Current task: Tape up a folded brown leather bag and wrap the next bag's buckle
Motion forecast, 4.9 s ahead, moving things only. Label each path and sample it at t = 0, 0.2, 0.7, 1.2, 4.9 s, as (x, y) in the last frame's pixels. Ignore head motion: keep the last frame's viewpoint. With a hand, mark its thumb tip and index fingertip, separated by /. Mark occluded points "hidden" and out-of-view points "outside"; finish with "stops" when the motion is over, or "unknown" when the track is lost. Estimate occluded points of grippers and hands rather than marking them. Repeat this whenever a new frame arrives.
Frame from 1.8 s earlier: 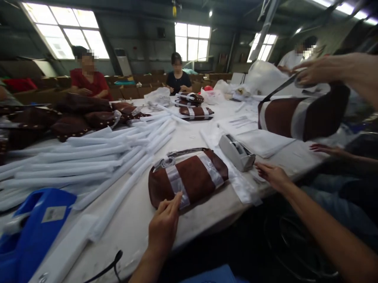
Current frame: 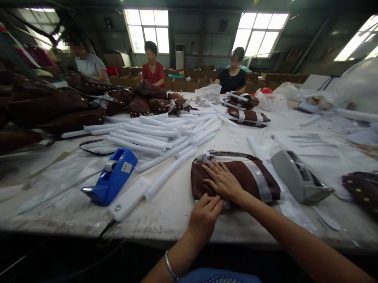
folded brown leather bag with white bands: (235, 181) (234, 180) (228, 185) (227, 177) (281, 92)
brown studded leather bag: (139, 107) (139, 107) (139, 107) (139, 107) (139, 48)
left hand: (217, 207)/(225, 200) (215, 212)/(226, 201) (194, 188)/(186, 180) (182, 180)/(180, 172) outside
right hand: (207, 173)/(205, 159) (206, 179)/(202, 166) (265, 174)/(271, 172) (273, 170)/(270, 175) (205, 169)/(204, 161)

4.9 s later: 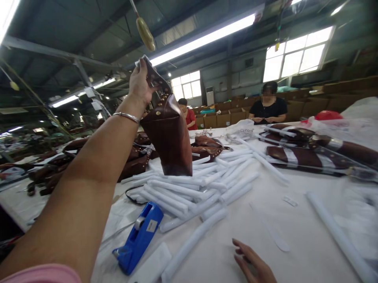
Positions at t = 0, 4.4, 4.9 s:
brown studded leather bag: (167, 130) (149, 165) (149, 165)
left hand: (140, 58)/(149, 61) outside/(202, 267) (198, 282)/(203, 268)

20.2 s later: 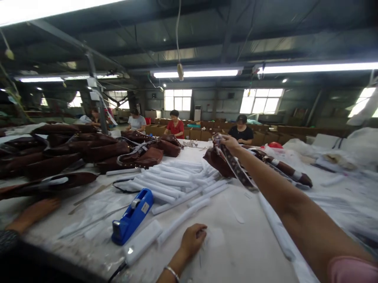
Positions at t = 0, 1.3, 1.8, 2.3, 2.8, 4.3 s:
brown leather bag with gold buckle strap: (220, 161) (191, 206) (195, 199) (196, 207) (192, 210) (188, 217)
left hand: (206, 235)/(209, 229) (209, 195)/(205, 195) (230, 210)/(231, 194) (267, 264)/(253, 219) (250, 251)/(246, 215) (230, 193)/(217, 171)
right hand: (218, 138)/(216, 140) (222, 206)/(216, 194) (239, 207)/(236, 202) (266, 210)/(253, 213) (255, 206)/(248, 217) (181, 236)/(189, 203)

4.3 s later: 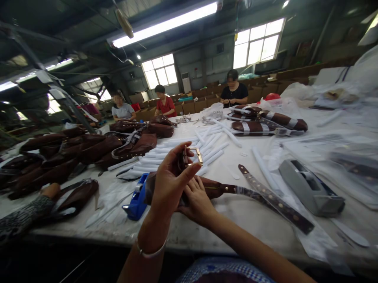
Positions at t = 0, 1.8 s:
brown leather bag with gold buckle strap: (180, 189) (191, 193)
left hand: (197, 164)/(186, 144) (213, 195)/(213, 187)
right hand: (176, 205)/(177, 178) (238, 190)/(231, 183)

